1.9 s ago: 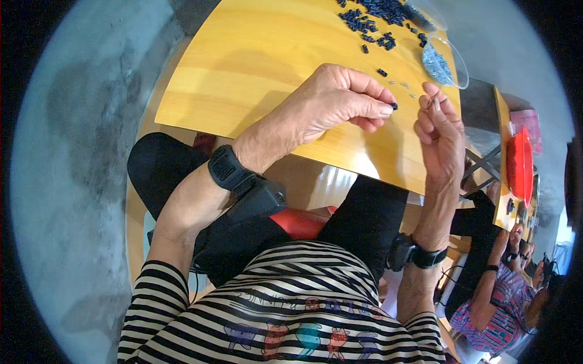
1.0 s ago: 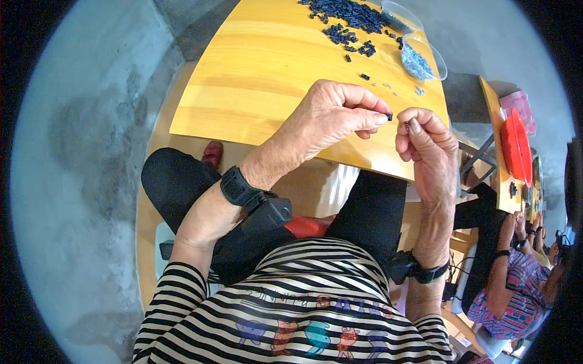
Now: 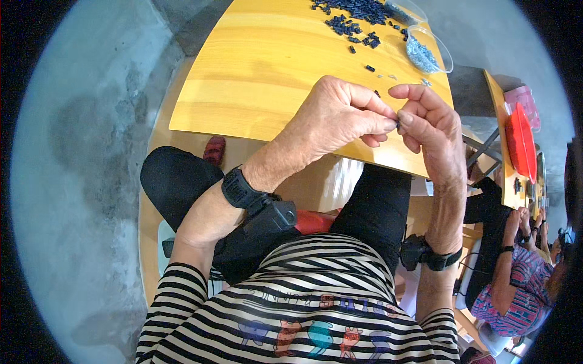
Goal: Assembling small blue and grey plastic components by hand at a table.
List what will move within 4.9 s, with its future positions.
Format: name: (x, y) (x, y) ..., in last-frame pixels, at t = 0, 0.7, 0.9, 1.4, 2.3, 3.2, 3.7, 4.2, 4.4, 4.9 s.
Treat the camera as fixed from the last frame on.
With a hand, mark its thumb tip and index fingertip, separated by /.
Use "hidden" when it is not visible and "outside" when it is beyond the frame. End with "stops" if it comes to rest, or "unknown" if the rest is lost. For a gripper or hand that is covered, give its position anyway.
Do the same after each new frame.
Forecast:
dark blue plastic shell: (397, 123) (396, 117) (394, 111) (391, 97) (385, 93) (384, 94) (360, 56) (371, 73) (383, 87) (386, 91)
small grey insert: (399, 126) (396, 113) (395, 108) (393, 98) hidden hidden (361, 55) (371, 73) hidden hidden
small dark blue plastic clip: (376, 93) (376, 93) (376, 93) (376, 93) (376, 93) (376, 93) (376, 93) (386, 89) (396, 83) (387, 88)
left hand: (392, 123)/(393, 121) (392, 116)/(394, 112) (386, 106)/(387, 103) (383, 97)/(385, 93) (379, 93)/(382, 89) (381, 97)/(383, 88) (354, 60)/(356, 56) (365, 77)/(367, 74) (376, 89)/(379, 85) (380, 94)/(383, 89)
right hand: (401, 115)/(396, 93) (401, 103)/(387, 94) (391, 92)/(378, 85) (401, 92)/(383, 78) (393, 88)/(379, 78) (390, 89)/(376, 81) (395, 100)/(397, 96) (392, 91)/(390, 93) (408, 86)/(406, 81) (401, 91)/(399, 84)

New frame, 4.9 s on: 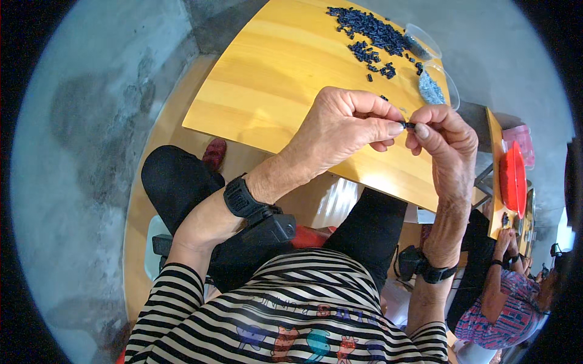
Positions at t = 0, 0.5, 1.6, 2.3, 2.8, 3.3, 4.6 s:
dark blue plastic shell: (403, 125) (400, 122) (402, 99) (401, 99) (398, 100) hidden (393, 96)
small dark blue plastic clip: (411, 126) (405, 123) (408, 98) (407, 99) (402, 101) hidden hidden
left hand: (398, 127)/(399, 122) (396, 125)/(398, 122) (396, 103)/(399, 96) (398, 102)/(398, 95) (395, 101)/(396, 98) (391, 99)/(391, 94) (389, 94)/(391, 89)
right hand: (416, 126)/(414, 120) (413, 124)/(414, 119) (413, 94)/(409, 95) (413, 94)/(409, 95) (406, 101)/(406, 99) (401, 94)/(400, 92) (404, 81)/(386, 77)

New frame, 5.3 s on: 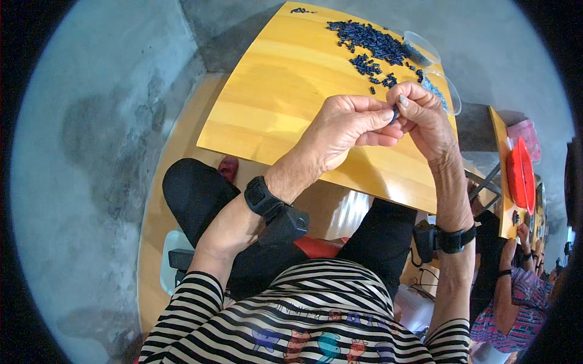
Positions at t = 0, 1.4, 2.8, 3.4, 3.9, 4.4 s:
dark blue plastic shell: (395, 113) (395, 119) hidden (378, 132) (380, 128) (376, 121)
left hand: (386, 109)/(394, 113) (394, 126)/(393, 119) (389, 151)/(390, 147) (373, 136)/(374, 131) (376, 131)/(377, 125) (373, 126)/(371, 120)
right hand: (400, 94)/(395, 99) (402, 105)/(390, 102) (393, 138)/(386, 136) (388, 126)/(379, 125) (384, 124)/(378, 122) (384, 121)/(380, 117)

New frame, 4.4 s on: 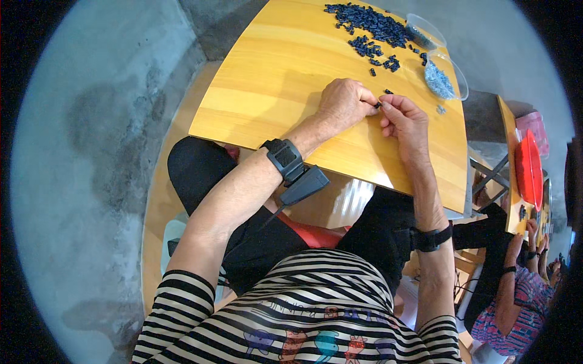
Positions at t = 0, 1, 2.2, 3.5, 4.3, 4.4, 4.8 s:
right hand: (385, 104)/(381, 100) (383, 102)/(380, 105) (380, 101)/(379, 104) (394, 53)/(379, 54) (386, 101)/(384, 101) stops

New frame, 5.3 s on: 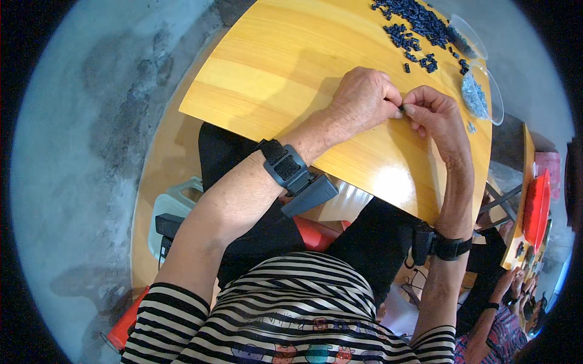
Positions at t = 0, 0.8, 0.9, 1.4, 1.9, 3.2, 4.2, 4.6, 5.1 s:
dark blue plastic shell: (401, 108) (401, 108) (402, 108) (404, 108) hidden hidden hidden (448, 172) hidden
left hand: (398, 114)/(396, 105) (397, 111)/(396, 107) (398, 112)/(396, 107) (397, 113)/(396, 106) (392, 110)/(389, 108) (390, 112)/(383, 102) (395, 133)/(394, 127) (431, 146)/(426, 139) (419, 93)/(423, 88)
right hand: (406, 108)/(406, 106) (405, 107)/(406, 105) (407, 104)/(408, 104) (418, 30)/(394, 31) (405, 38)/(375, 43) (383, 48)/(359, 58) (413, 125)/(409, 109) (463, 171)/(456, 154) (491, 202)/(485, 199)

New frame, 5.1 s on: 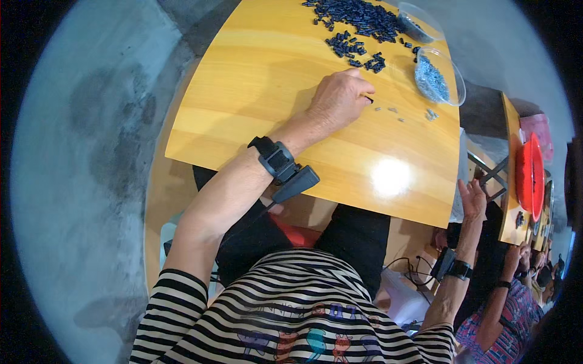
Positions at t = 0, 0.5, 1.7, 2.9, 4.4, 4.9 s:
dark blue plastic shell: (369, 99) (367, 95) (363, 86) (367, 95) (381, 107) (382, 105)
left hand: (366, 97)/(370, 91) (363, 96)/(364, 93) (361, 92)/(366, 87) (362, 99)/(367, 97) (376, 110)/(378, 110) (377, 108)/(380, 105)
right hand: (476, 179)/(471, 177) (418, 145)/(418, 136) (381, 120)/(384, 116) (390, 106)/(384, 104) (384, 99)/(383, 99) (389, 102)/(386, 98)

